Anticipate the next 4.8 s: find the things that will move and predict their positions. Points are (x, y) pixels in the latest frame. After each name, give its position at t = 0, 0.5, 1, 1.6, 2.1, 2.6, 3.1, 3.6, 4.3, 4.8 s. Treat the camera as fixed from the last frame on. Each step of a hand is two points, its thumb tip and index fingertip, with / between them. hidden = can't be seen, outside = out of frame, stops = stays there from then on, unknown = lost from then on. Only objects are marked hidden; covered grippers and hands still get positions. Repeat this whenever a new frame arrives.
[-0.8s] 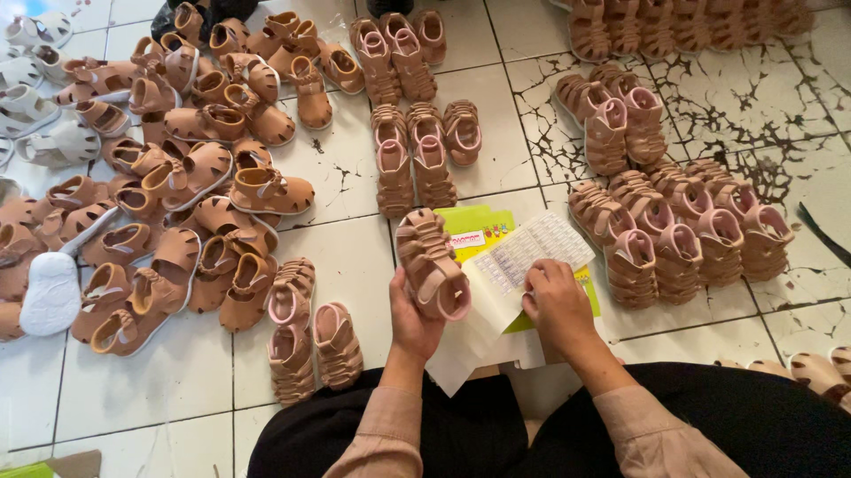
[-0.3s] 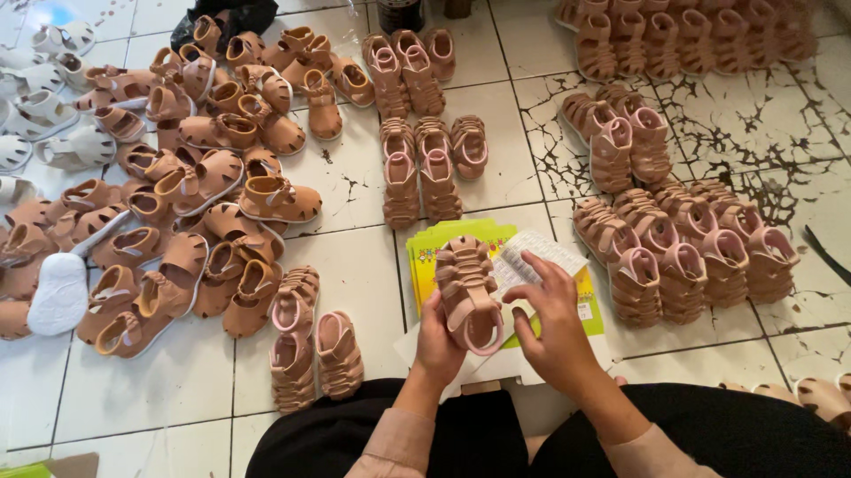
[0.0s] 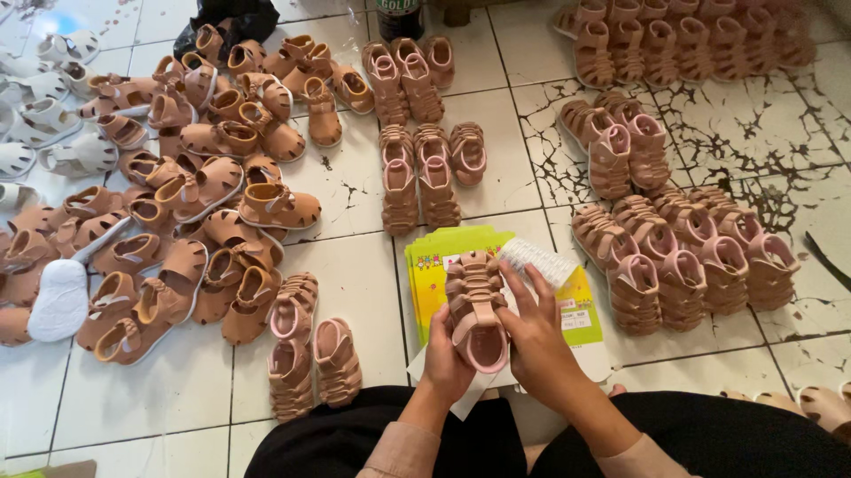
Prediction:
tan woven sandal with pink lining: (477, 312) (480, 312) (477, 317) (456, 311) (587, 288) (787, 201) (772, 206) (771, 213) stops
white sticker sheet: (532, 266) (532, 266) (532, 266) (532, 266) (508, 294) (494, 283) (496, 284) (485, 291) (456, 307) (455, 305)
left hand: (444, 303)/(480, 292) (445, 303)/(482, 291) (443, 308)/(481, 295) (431, 306)/(467, 300) (517, 344)/(518, 302) (462, 284)/(446, 262) (481, 295)/(460, 267) (488, 370)/(464, 321) (480, 405)/(464, 351) (470, 391)/(446, 340)
right hand: (512, 336)/(494, 314) (509, 337)/(493, 305) (504, 332)/(488, 316) (489, 338)/(468, 321) (633, 320)/(643, 282) (790, 195)/(832, 183) (803, 204)/(818, 190) (717, 247)/(710, 226) (503, 346)/(499, 304) (487, 358)/(488, 323)

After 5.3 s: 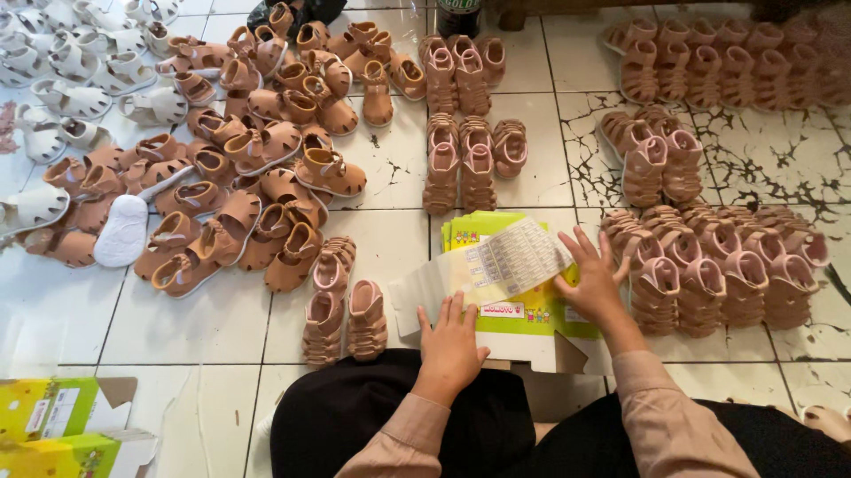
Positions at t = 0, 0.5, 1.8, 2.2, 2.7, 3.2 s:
tan woven sandal with pink lining: (366, 320) (366, 320) (488, 285) (445, 264) (438, 258) (445, 267)
white sticker sheet: (484, 271) (493, 283) (525, 285) (507, 280) (517, 273) (519, 274)
flat green and yellow shoe box: (505, 297) (498, 306) (525, 304) stops
left hand: (487, 351)/(471, 304) (491, 344)/(474, 308) (449, 301)/(442, 274) (409, 269)/(436, 258) (399, 247)/(436, 233) (403, 253)/(440, 242)
right hand: (552, 279)/(559, 232) (601, 316)/(579, 287) (504, 282)/(475, 282) (499, 287)/(498, 278) (489, 295)/(491, 285) (490, 297)/(493, 288)

